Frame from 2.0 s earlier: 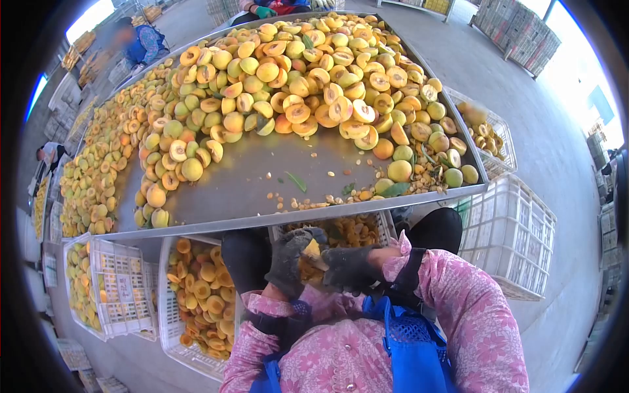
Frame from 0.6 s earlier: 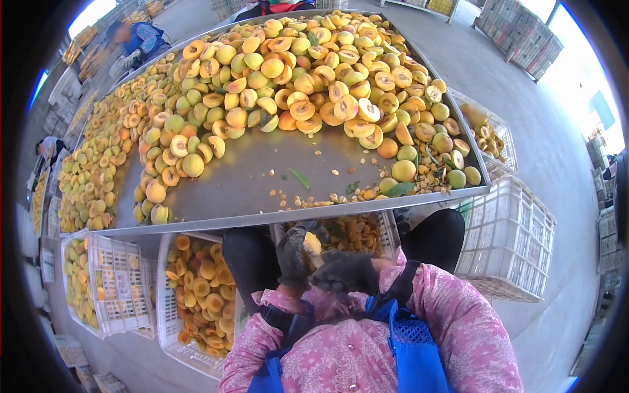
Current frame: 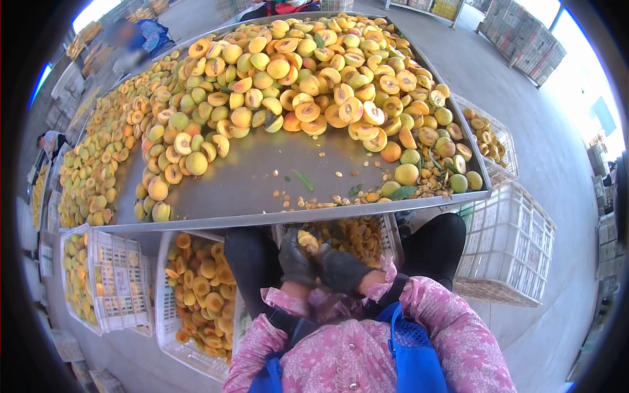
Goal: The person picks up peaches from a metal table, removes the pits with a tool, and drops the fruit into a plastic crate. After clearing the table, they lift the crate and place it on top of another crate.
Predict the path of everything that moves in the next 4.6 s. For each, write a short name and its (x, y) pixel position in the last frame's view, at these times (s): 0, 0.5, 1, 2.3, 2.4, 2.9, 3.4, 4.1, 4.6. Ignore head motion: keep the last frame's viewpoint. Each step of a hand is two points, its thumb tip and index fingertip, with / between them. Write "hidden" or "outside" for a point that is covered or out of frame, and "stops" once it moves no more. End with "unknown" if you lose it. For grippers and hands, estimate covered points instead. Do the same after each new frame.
pitting tool with wooden handle: (313, 250) (333, 253) (342, 253) (370, 194) (363, 194) (346, 231) (341, 228) (336, 248) (331, 259)
yellow peach half: (307, 241) (313, 252) hidden hidden hidden hidden hidden hidden hidden
yellow peach half: (363, 131) (363, 131) (363, 131) (347, 203) (338, 213) (323, 220) (330, 222) (329, 235) (330, 243)
left hand: (317, 243)/(302, 231) (322, 244)/(321, 230) (198, 240)/(193, 233) (340, 199)/(341, 185) (343, 217)/(343, 198) (333, 217)/(332, 202) (310, 203)/(332, 194) (324, 233)/(326, 225) (335, 238)/(338, 228)
right hand: (321, 271)/(314, 258) (331, 271)/(329, 269) (342, 276)/(347, 272) (354, 216)/(351, 205) (351, 212)/(353, 204) (339, 252)/(344, 245) (333, 252)/(333, 237) (338, 270)/(332, 267) (333, 284)/(334, 280)

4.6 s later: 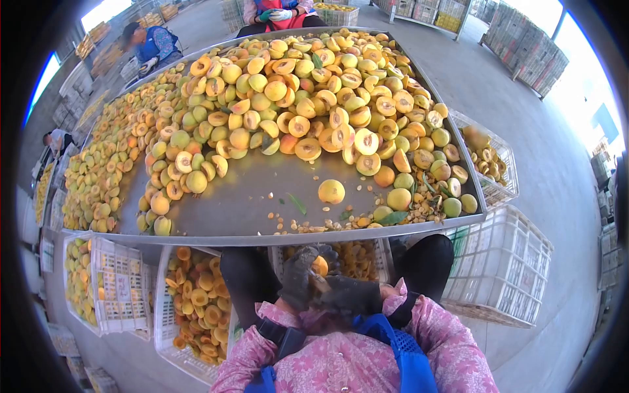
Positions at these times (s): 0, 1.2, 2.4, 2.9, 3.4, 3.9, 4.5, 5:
pitting tool with wooden handle: (319, 281) (349, 274) (331, 257) (331, 250) (329, 251) (331, 257) (322, 281) (331, 273)
yellow peach half: (331, 192) (327, 195) (317, 250) (320, 244) (320, 244) (323, 249) (321, 262) hidden
left hand: (323, 262)/(327, 252) (325, 177)/(339, 184) (325, 244)/(323, 230) (328, 247)/(324, 226) (317, 233)/(327, 226) (326, 246)/(328, 232) (317, 250)/(332, 247) (195, 258)/(192, 256)
right hand: (320, 305)/(322, 301) (347, 286)/(350, 277) (328, 278)/(320, 257) (324, 267)/(323, 239) (328, 271)/(320, 251) (333, 276)/(326, 264) (331, 306)/(324, 299) (345, 303)/(341, 291)

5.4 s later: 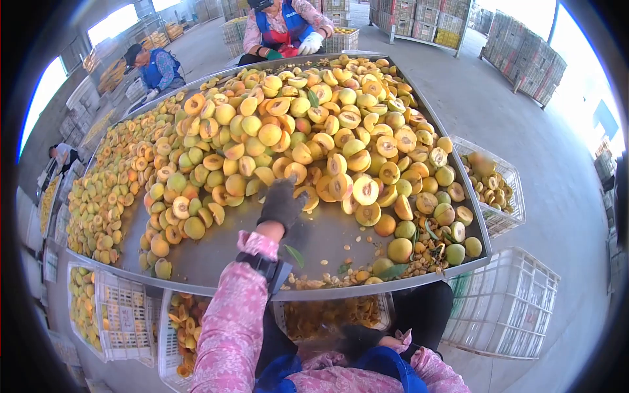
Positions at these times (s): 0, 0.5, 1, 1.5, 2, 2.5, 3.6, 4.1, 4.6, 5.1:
pitting tool with wooden handle: (333, 324) (340, 316) (332, 303) (328, 301) (323, 317) (325, 334) (344, 314) (337, 312) (334, 317) (319, 313)
yellow peach half: (306, 198) (298, 237) (312, 296) (317, 299) (320, 305) (255, 314) hidden hidden hidden hidden
red-blushed peach half: hidden (329, 250) (329, 250) (329, 250) (329, 250) (329, 250) (312, 276) (306, 296) (293, 294) (299, 307)
left hand: (301, 196)/(293, 183) (295, 229)/(305, 226) (297, 283)/(317, 273) (313, 294)/(315, 278) (318, 305)/(321, 292) (234, 301)/(246, 287) (312, 271)/(324, 256) (320, 297)/(322, 275) (296, 293)/(309, 277) (277, 286)/(310, 283)
right hand: (354, 347)/(353, 336) (337, 336)/(339, 327) (328, 328)/(326, 321) (321, 329)/(316, 312) (322, 331)/(321, 332) (328, 357)/(324, 356) (339, 336)/(339, 326) (329, 334)/(328, 323) (328, 341)/(328, 333) (319, 331)/(321, 318)

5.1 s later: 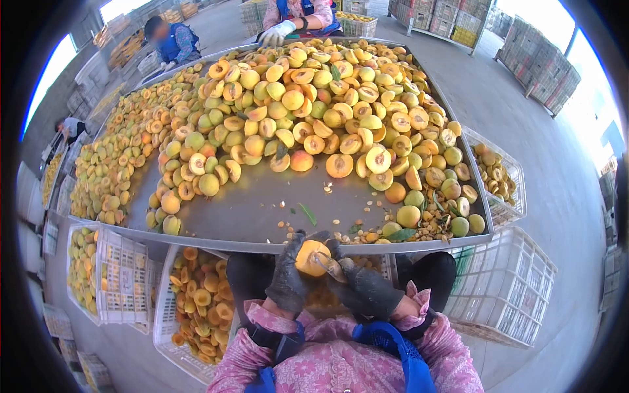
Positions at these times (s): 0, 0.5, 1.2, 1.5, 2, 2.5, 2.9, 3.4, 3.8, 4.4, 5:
pitting tool with wooden handle: (331, 266) (330, 265) (322, 260) (324, 260) (319, 264) (316, 268) (315, 270) (313, 277) (310, 279) (307, 281) (305, 288)
red-blushed peach half: (313, 257) (315, 258) (313, 257) (315, 258) (314, 259) (312, 261) (312, 262) (308, 266) (306, 266) (305, 267) (303, 276)
left hand: (293, 235)/(325, 235) (298, 238)/(327, 235) (324, 259)/(324, 241) (325, 256)/(319, 235) (323, 260)/(321, 244) (324, 261)/(321, 247) (322, 262)/(320, 248) (316, 264)/(315, 251) (308, 265)/(308, 250) (301, 263)/(307, 250) (313, 275)/(315, 265)
right hand: (330, 286)/(332, 273) (333, 284)/(324, 263) (333, 282)/(318, 255) (332, 282)/(320, 258) (320, 290)/(315, 279) (323, 291)/(319, 280) (322, 290)/(319, 282) (321, 302)/(305, 296) (310, 305)/(304, 303) (307, 302)/(306, 306) (307, 305)/(301, 307)

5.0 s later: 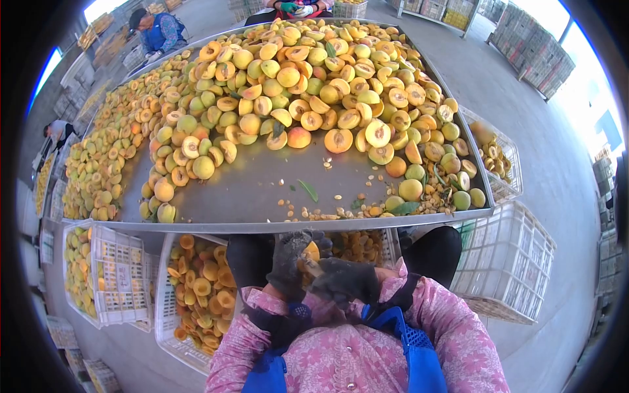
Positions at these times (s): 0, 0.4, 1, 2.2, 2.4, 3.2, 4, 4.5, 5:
pitting tool with wooden handle: (312, 266) (307, 263) (322, 257) (352, 247) (351, 236) (331, 227) (323, 241) (321, 248) (335, 270)
red-blushed peach half: (310, 253) (304, 246) (287, 250) hidden hidden hidden hidden hidden hidden
red-blushed peach half: (299, 138) (299, 138) (299, 138) (299, 150) (303, 174) (319, 217) (314, 223) (314, 228) (210, 277)
left hand: (320, 252)/(321, 242) (295, 237)/(299, 224) (287, 240)/(291, 226) (297, 146)/(306, 143) (306, 174)/(312, 162) (306, 204)/(325, 195) (316, 222)/(319, 210) (291, 216)/(313, 204) (199, 253)/(195, 245)
right hand: (316, 285)/(309, 288) (312, 280)/(300, 285) (326, 279)/(314, 286) (348, 273)/(347, 264) (347, 255)/(344, 249) (333, 250)/(329, 230) (322, 266)/(316, 254) (327, 263)/(317, 270) (338, 290)/(336, 285)

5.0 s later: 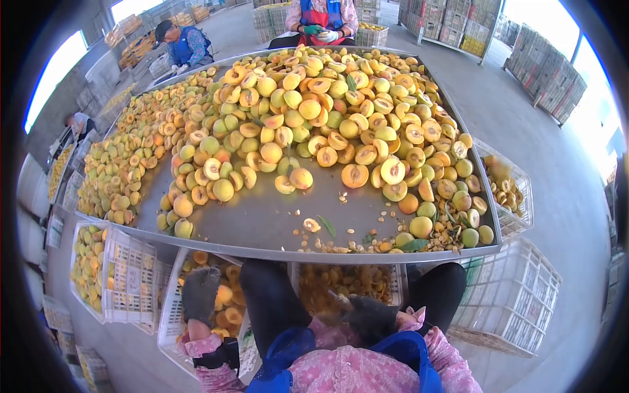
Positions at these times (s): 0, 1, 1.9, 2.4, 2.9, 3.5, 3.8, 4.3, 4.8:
pitting tool with wooden handle: (342, 300) (341, 273) (339, 269) (338, 271) (328, 279) (358, 289) (355, 296) (359, 294) (361, 271)
yellow peach half: (284, 184) (318, 242) (335, 259) (331, 263) (324, 264) (309, 286) hidden hidden hidden
orange-yellow peach half: (301, 178) (301, 178) (301, 178) (301, 178) (301, 178) (301, 178) (301, 178) (328, 179) (322, 230)
left hand: (214, 272)/(210, 264) (304, 224)/(329, 221) (323, 251)/(335, 240) (322, 249)/(340, 242) (319, 256)/(329, 246) (323, 287)/(328, 280) (217, 280)/(213, 268) (334, 183)/(334, 171) (335, 229)/(342, 216)
right hand: (342, 318)/(341, 314) (336, 288)/(337, 283) (337, 291)/(333, 269) (341, 292)/(335, 276) (324, 302)/(320, 292) (357, 305)/(353, 307) (354, 313)/(354, 314) (358, 306)/(360, 303) (355, 288)/(355, 278)

